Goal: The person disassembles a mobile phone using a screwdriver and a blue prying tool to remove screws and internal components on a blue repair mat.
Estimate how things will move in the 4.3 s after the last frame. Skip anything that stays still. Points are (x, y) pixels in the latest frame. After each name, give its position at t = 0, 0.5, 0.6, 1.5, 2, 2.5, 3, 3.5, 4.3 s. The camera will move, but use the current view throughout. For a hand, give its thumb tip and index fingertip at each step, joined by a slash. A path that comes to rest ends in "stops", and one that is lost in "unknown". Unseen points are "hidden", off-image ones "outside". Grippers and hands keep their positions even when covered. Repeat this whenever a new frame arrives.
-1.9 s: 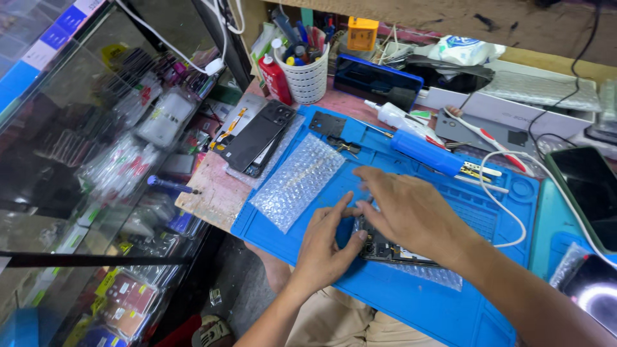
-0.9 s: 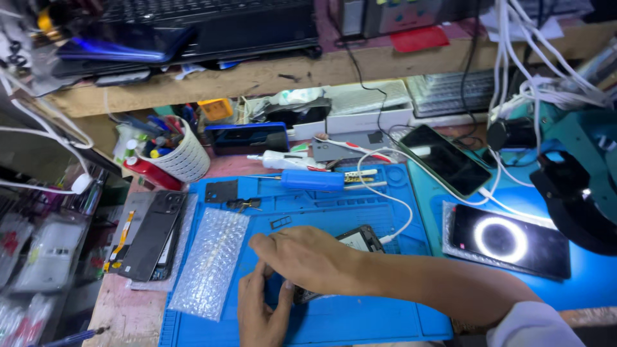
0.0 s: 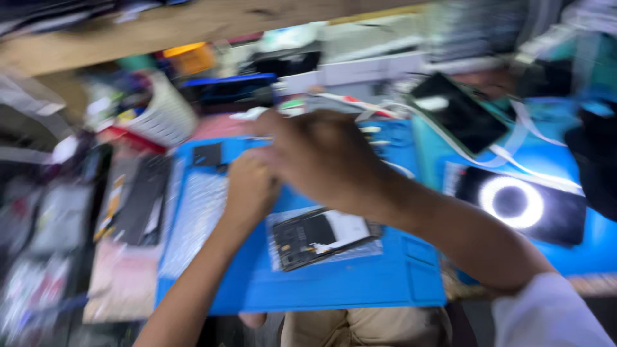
silver precision screwdriver with red cap: hidden hidden hidden hidden (269, 162) (258, 188) (274, 232) hidden hidden
left hand: (283, 174)/(284, 168) (288, 172)/(284, 143) (285, 170)/(282, 146) (256, 152)/(259, 153) (231, 175)/(244, 179) (235, 210)/(245, 211) (273, 254)/(279, 234) (248, 241)/(242, 210) (292, 166)/(294, 162)
right hand: (262, 160)/(259, 129) (275, 165)/(256, 141) (277, 166)/(260, 147) (241, 148)/(247, 118) (258, 168)/(277, 142) (257, 197)/(271, 170) (272, 239)/(272, 218) (259, 243)/(257, 226) (287, 250)/(275, 235)

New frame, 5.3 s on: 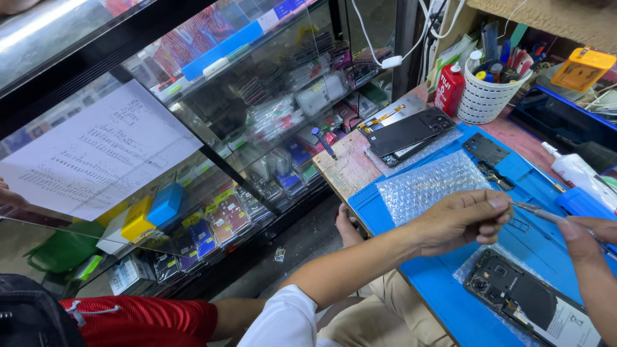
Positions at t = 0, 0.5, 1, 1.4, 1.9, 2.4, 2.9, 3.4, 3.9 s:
silver precision screwdriver with red cap: (569, 225) (560, 229) (564, 242) (568, 242) (512, 276) hidden hidden hidden hidden
left hand: (499, 199)/(500, 217) (482, 196)/(487, 205) (472, 197)/(478, 205) (475, 219)/(476, 224) (474, 288)/(495, 279) (467, 269)/(495, 237) (528, 227)/(549, 217) (546, 226)/(559, 219) (553, 219)/(550, 214)
right hand: (569, 232)/(565, 236) (550, 232)/(594, 238) (545, 245)/(590, 252) (548, 243)/(599, 245) (511, 282)/(533, 279) (512, 280)/(513, 251) (504, 297)/(503, 274) (509, 289)/(515, 274) (510, 287)/(520, 281)

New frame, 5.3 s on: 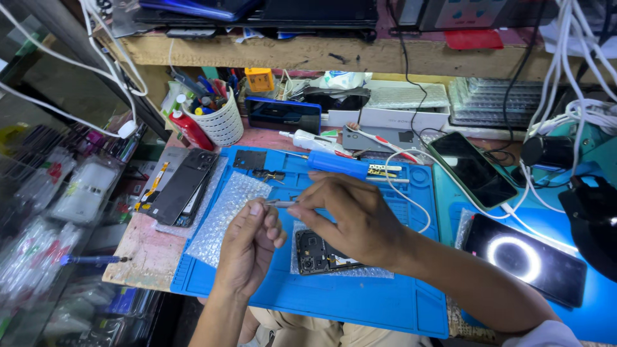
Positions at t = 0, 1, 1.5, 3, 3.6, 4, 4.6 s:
silver precision screwdriver with red cap: (289, 204) (293, 231) (303, 245) hidden hidden hidden hidden
left hand: (254, 204)/(267, 209) (255, 230)/(263, 236) (289, 270)/(295, 252) (335, 190)/(331, 186) (331, 170)/(328, 169) (313, 178)/(310, 176) (266, 204)/(271, 214)
right hand: (296, 215)/(307, 206) (295, 238)/(306, 226) (302, 250)/(314, 236) (321, 251)/(316, 235) (314, 248)/(303, 234) (281, 252)/(281, 239) (293, 250)/(301, 239)

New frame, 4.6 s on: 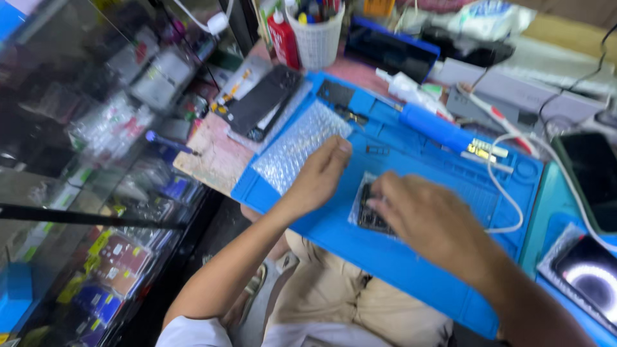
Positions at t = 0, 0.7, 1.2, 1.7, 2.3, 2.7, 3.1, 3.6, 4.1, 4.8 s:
silver precision screwdriver with red cap: hidden (391, 192) (398, 202) (397, 218) hidden hidden hidden hidden hidden hidden
left hand: (348, 148)/(348, 160) (338, 179)/(344, 182) (347, 196)/(353, 200) (377, 231)/(388, 221) (374, 234)/(390, 221) (371, 231)/(385, 207) (378, 233)/(389, 180) (399, 150)/(422, 139) (399, 147)/(400, 142) (410, 142)/(400, 138)
right hand: (373, 208)/(385, 199) (392, 203)/(417, 192) (402, 210)/(424, 196) (402, 226)/(416, 217) (395, 231)/(404, 221) (390, 228)/(401, 217) (397, 239)/(397, 223) (416, 254)/(406, 224) (409, 249)/(397, 224) (401, 222)/(399, 206)

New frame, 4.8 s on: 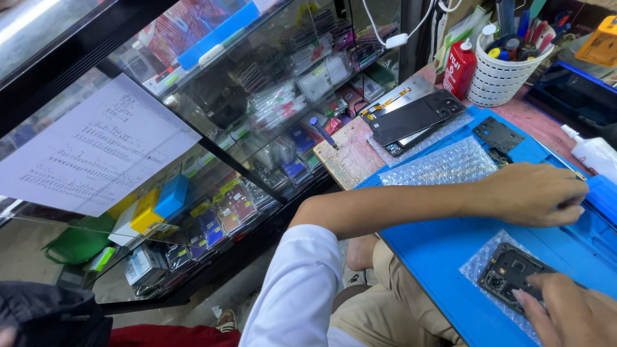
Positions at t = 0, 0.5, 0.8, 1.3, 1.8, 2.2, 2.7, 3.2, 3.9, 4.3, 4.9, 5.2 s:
silver precision screwdriver with red cap: hidden hidden hidden hidden hidden (575, 273) (563, 275) (528, 267) (504, 272) hidden hidden hidden
left hand: (577, 215)/(563, 206) (563, 213)/(568, 202) (554, 220)/(578, 211) (554, 256)/(556, 254) (530, 200)/(522, 202) (482, 224)/(490, 226) (470, 223)/(475, 228) (468, 253)/(475, 250) (468, 279)/(489, 270) (464, 273)/(489, 254) (485, 289)/(519, 233) (484, 289)/(515, 231)
right hand: (524, 299)/(530, 281) (524, 323)/(517, 290) (527, 321)/(531, 303) (528, 321)/(535, 302) (540, 300)/(563, 304) (572, 284)/outside (557, 282)/(612, 293) (535, 282)/(568, 277) (498, 281)/(525, 282) (498, 283)/(520, 277) (505, 293)/(517, 278) (515, 305)/(514, 279)

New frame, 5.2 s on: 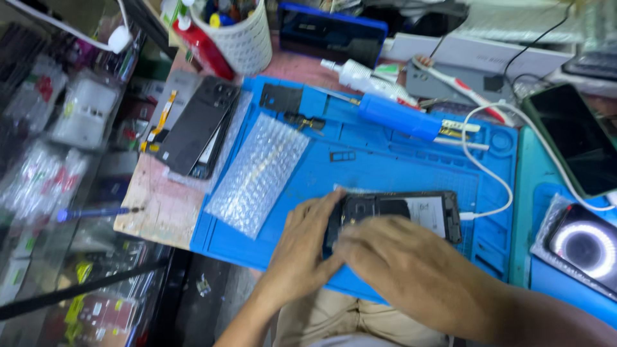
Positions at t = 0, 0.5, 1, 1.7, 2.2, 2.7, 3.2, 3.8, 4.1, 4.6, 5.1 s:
silver precision screwdriver with red cap: hidden hidden hidden hidden hidden (378, 189) (389, 194) (376, 226) (365, 226) hidden hidden
left hand: (346, 252)/(336, 188) (342, 253)/(346, 193) (361, 146)/(369, 138) (356, 124)/(350, 127) (318, 135)/(327, 149) (309, 160)/(323, 162) (308, 169)/(322, 170) (347, 230)/(349, 217) (345, 246)/(353, 220) (355, 237)/(347, 179) (359, 230)/(351, 163)
right hand: (365, 267)/(352, 247) (367, 282)/(352, 251) (368, 263)/(349, 237) (365, 213)/(371, 195) unknown

